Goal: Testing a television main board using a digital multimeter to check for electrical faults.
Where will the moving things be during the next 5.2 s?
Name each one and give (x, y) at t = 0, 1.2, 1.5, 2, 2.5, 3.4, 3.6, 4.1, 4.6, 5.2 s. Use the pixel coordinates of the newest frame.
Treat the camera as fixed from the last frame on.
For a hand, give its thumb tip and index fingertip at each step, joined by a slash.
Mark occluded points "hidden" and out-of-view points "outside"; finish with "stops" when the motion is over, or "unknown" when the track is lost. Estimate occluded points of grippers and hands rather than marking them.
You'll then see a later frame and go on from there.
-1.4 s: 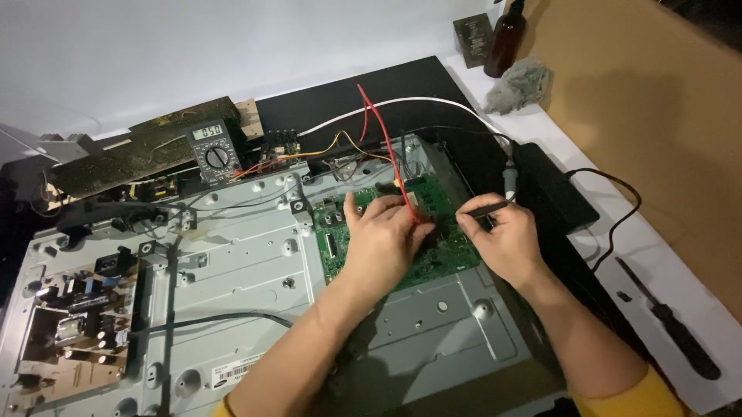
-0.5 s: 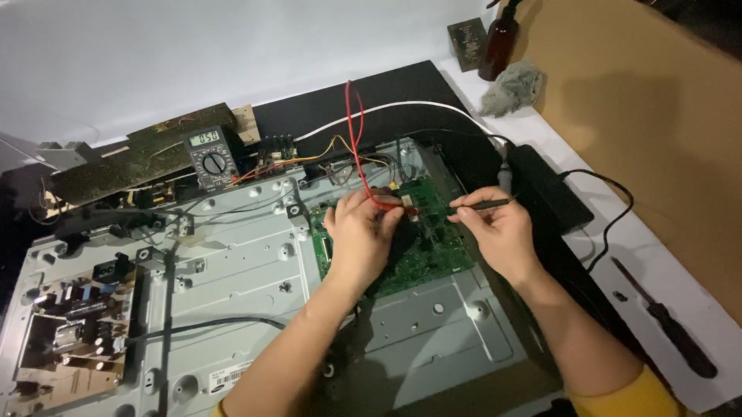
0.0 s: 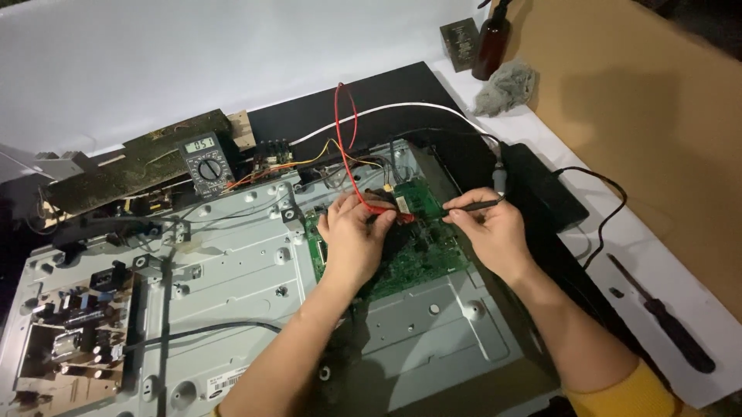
left hand: (394, 213)/(392, 211) (394, 215)/(390, 212) (397, 215)/(393, 208) (396, 213)/(394, 207) (395, 212)/(393, 209) (382, 209)/(379, 213) (387, 211)/(376, 224) stops
right hand: (451, 212)/(455, 205) (453, 211)/(455, 206) (453, 211)/(457, 206) (453, 211)/(455, 204) (452, 212)/(454, 208) (443, 221)/(442, 211) stops

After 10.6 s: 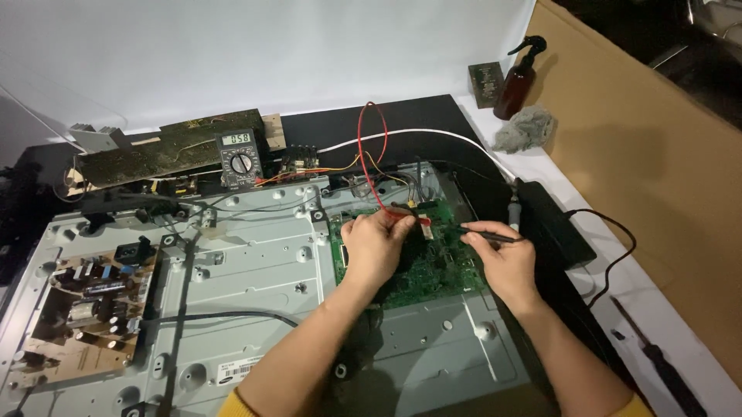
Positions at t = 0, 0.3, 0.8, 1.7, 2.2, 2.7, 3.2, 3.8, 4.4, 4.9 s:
left hand: (418, 220)/(403, 236) (418, 220)/(406, 236) (418, 224)/(411, 228) (417, 225)/(410, 228) (420, 222)/(411, 228) (421, 225)/(415, 223) (421, 225)/(413, 226) (423, 227)/(416, 225) (424, 228)/(418, 227) (418, 218)/(408, 226)

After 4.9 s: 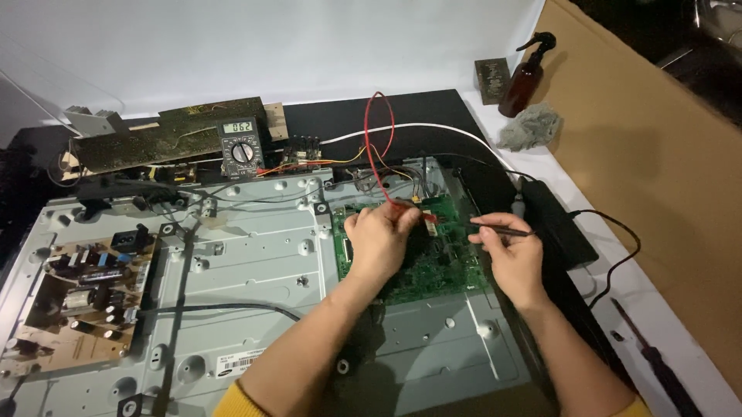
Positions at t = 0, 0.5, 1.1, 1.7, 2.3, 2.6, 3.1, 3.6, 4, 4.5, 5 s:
black multimeter probe: (506, 231) (496, 235) (497, 231) (498, 228) (493, 224) (487, 208) (477, 187) stops
right hand: (481, 231)/(477, 224) (475, 231)/(470, 224) (477, 227)/(470, 221) (479, 226)/(471, 220) (477, 223)/(469, 215) (478, 215)/(466, 210) (463, 197)/(457, 200) (460, 198)/(457, 204) (463, 200)/(454, 198) stops

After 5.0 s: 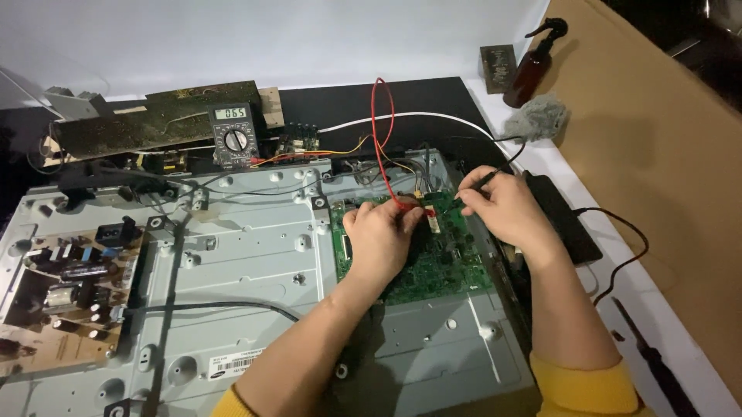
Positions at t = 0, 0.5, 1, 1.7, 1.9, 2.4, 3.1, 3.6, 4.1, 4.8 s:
left hand: (421, 210)/(411, 216) (423, 210)/(409, 223) (425, 213)/(413, 219) (426, 215)/(420, 209) (426, 216)/(420, 208) (425, 212)/(421, 207) (422, 208)/(410, 214) (423, 211)/(412, 215) (423, 208)/(414, 214) (426, 210)/(423, 204)

